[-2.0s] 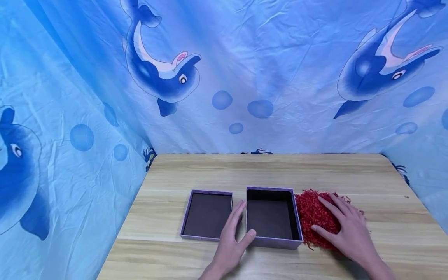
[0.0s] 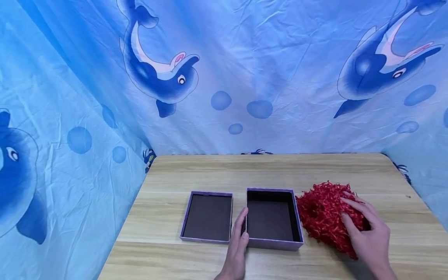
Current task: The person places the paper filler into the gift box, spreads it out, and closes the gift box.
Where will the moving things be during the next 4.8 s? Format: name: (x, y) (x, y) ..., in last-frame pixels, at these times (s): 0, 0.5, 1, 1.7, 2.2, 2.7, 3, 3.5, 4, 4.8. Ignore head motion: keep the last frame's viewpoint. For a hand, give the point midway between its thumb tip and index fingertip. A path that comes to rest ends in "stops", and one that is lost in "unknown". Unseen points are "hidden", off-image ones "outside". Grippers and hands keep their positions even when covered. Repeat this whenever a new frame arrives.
clump of red shredded paper filler: (331, 213) (338, 205) (307, 200) (274, 209) (270, 214) (270, 215) stops
right hand: (342, 208) (351, 198) (313, 195) (268, 204) (254, 211) (255, 211) (284, 191) (302, 191) (275, 192) (280, 191)

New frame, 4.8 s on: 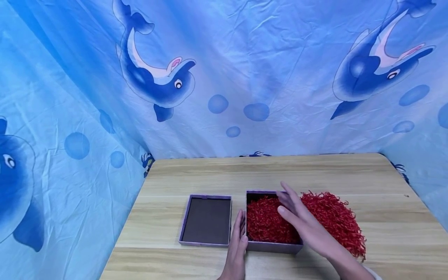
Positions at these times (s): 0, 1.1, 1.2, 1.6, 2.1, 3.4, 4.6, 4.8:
clump of red shredded paper filler: (333, 222) (333, 222) (333, 222) (333, 222) (325, 225) (322, 221) (322, 219) (324, 217)
right hand: (278, 194) (326, 197) (327, 197) (328, 198) (322, 203) (319, 211) (325, 208) (329, 206)

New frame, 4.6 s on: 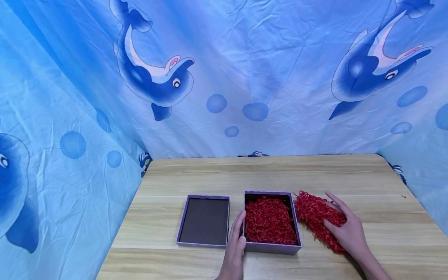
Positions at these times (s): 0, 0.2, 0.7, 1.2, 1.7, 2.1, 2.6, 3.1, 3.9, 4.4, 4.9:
clump of red shredded paper filler: (321, 219) (323, 218) (324, 214) (308, 212) (281, 217) (272, 219) (273, 218) (282, 220) (268, 218) (266, 217) (271, 219)
right hand: (323, 208) (327, 207) (331, 203) (313, 203) (281, 207) (266, 210) (269, 212) (318, 205) (278, 198) (262, 204) (290, 192)

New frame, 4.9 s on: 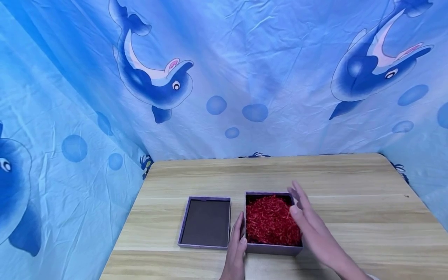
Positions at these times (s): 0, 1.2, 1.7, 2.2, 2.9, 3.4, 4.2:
right hand: (290, 193) (276, 197) (294, 191) (276, 194) (274, 199) (292, 194) (264, 206)

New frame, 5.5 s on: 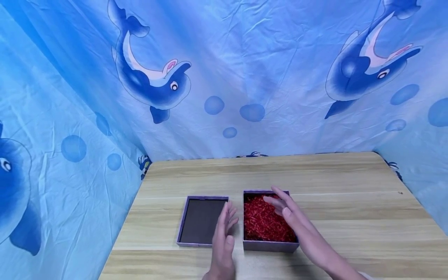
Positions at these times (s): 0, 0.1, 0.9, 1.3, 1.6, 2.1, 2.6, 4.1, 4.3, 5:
purple gift box lid with ribbon bow: (203, 221) (203, 221) (203, 221) (203, 221) (203, 221) (205, 221) (204, 222) (227, 201) (240, 199) (255, 195)
left hand: (224, 220) (218, 216) (173, 198) (166, 200) (167, 203) (170, 206) (169, 207) (186, 194) (200, 194) (216, 191)
right hand: (276, 198) (273, 198) (234, 220) (216, 225) (217, 225) (219, 225) (218, 225) (250, 207) (264, 204) (284, 198)

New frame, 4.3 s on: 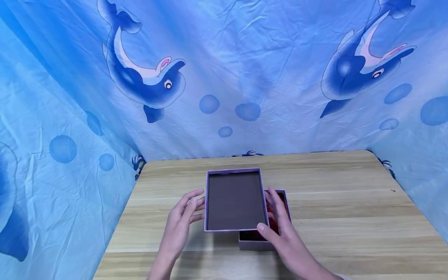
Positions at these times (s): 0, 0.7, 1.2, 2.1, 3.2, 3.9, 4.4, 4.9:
purple gift box lid with ribbon bow: (236, 200) (250, 196) (252, 193) (262, 188) (262, 200) (267, 198) (265, 206) (266, 212)
left hand: (195, 195) (212, 191) (214, 193) (214, 194) (216, 205) (232, 203) (234, 214) (238, 220)
right hand: (260, 204) (280, 198) (286, 194) (303, 186) (307, 190) (305, 193) (301, 206) (299, 214)

